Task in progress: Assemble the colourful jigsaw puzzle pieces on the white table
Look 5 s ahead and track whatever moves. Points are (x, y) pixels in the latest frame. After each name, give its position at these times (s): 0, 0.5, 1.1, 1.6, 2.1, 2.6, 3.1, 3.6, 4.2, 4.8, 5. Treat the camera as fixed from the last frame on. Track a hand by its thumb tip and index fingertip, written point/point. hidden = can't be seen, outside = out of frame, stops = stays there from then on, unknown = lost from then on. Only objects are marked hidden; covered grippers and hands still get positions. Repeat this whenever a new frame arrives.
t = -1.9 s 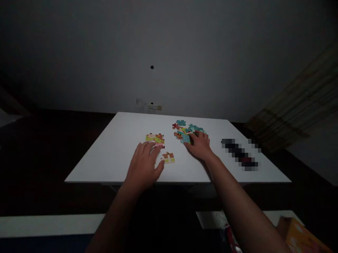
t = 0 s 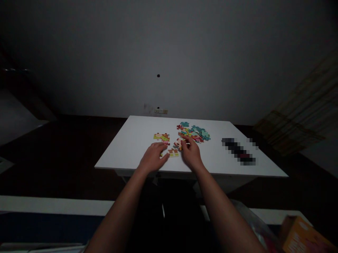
cream, red and yellow puzzle piece: (178, 145) (191, 151) stops
mint green puzzle piece: hidden hidden (205, 132) (209, 131) (188, 126) (173, 123) (172, 124) (183, 136) stops
peach and brown puzzle piece: hidden hidden hidden hidden hidden (181, 125) (181, 125) (193, 126) hidden hidden hidden
left hand: (168, 155)/(169, 148) (168, 157)/(167, 148) (167, 156)/(168, 147) (187, 124)/(186, 119) (187, 127)/(190, 124) (172, 124)/(172, 122) (173, 125)/(172, 123) (181, 137)/(182, 136) (179, 135)/(181, 135) stops
right hand: (182, 141)/(180, 137) (197, 146)/(195, 145) (202, 134)/(208, 130) (205, 130)/(208, 131) (188, 128)/(188, 124) (185, 127)/(182, 127) (187, 126)/(184, 126) (198, 125)/(194, 124) (204, 127)/(199, 123) (200, 129)/(201, 129) (199, 124)/(197, 125)

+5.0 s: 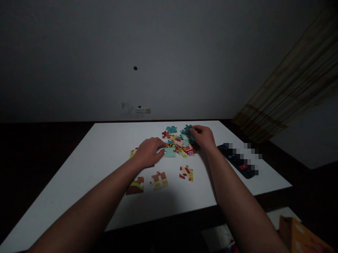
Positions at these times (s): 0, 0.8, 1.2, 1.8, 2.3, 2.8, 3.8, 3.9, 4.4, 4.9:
mint patterned puzzle piece with teal back: hidden hidden hidden hidden hidden hidden (185, 152) (185, 152) (188, 146) (185, 142)
right hand: (189, 130)/(188, 130) (185, 140)/(180, 136) (184, 141)/(180, 138) (186, 145)/(182, 139) (188, 136)/(187, 136) (189, 141)/(183, 138) (189, 156)/(187, 150) (189, 155)/(188, 150) (190, 144)/(188, 142) (189, 144)/(186, 142)

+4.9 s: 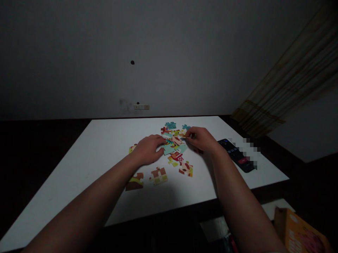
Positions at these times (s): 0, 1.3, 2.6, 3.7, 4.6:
red patterned puzzle piece with teal back: hidden hidden hidden (194, 138) (200, 135)

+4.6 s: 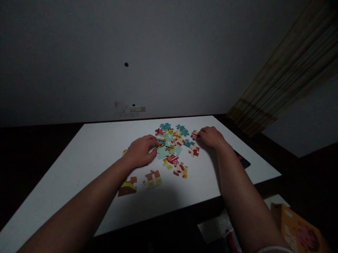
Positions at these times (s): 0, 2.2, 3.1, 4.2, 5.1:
yellow patterned puzzle piece with teal back: (181, 128) (181, 128) (187, 126) (181, 125) hidden
left hand: (155, 150)/(160, 146) (155, 149)/(160, 147) (166, 155)/(169, 147) (164, 155)/(167, 148) (162, 153)/(165, 147)
right hand: (200, 132)/(199, 136) (193, 141)/(189, 140) (190, 127)/(186, 125) (183, 122)/(183, 122) (167, 131)/(169, 127)

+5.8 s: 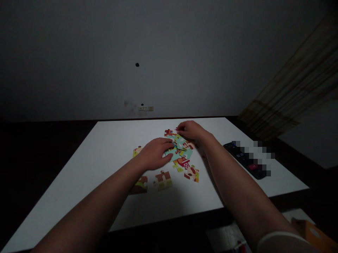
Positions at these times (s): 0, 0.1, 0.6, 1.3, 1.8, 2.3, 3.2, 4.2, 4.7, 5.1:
mint and brown puzzle piece: hidden hidden (191, 144) (197, 145) (203, 151) stops
left hand: (172, 154)/(176, 148) (172, 155)/(176, 148) (171, 153)/(173, 148) (169, 150)/(169, 147) (173, 157)/(178, 150) (170, 154)/(175, 149) (164, 157)/(170, 145) (173, 160)/(178, 149) (167, 149)/(169, 142) (162, 147)/(160, 137)
right hand: (180, 131)/(178, 130) (178, 136)/(176, 134) (201, 152)/(193, 147) (198, 147)/(197, 148) (208, 132)/(202, 131) (209, 130)/(205, 129) (204, 131)/(203, 129) (197, 132)/(194, 131) stops

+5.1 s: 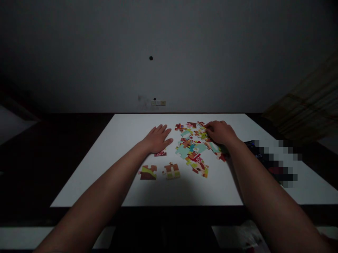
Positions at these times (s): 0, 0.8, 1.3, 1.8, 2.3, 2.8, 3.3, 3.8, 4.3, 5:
pink and brown puzzle piece with teal back: (192, 125) (192, 125) (192, 125) (192, 125) (192, 125) (188, 124) (167, 145) (167, 146) (159, 142) (150, 147)
left hand: (172, 140)/(170, 130) (152, 123)/(156, 124) (159, 147)/(159, 132) (159, 143)/(160, 133) (155, 134)/(156, 133) (158, 144)/(161, 135) (158, 145)/(162, 136) (158, 145)/(162, 135) (158, 139)/(158, 137) (152, 146)/(157, 144)
right hand: (207, 129)/(205, 128) (210, 125)/(206, 122) (215, 118)/(210, 118) (224, 112)/(229, 122) (198, 124)/(195, 119) (191, 123)/(187, 120) (170, 146)/(167, 146) (170, 144)/(165, 144) (162, 139)/(167, 141) (164, 148)/(158, 148)

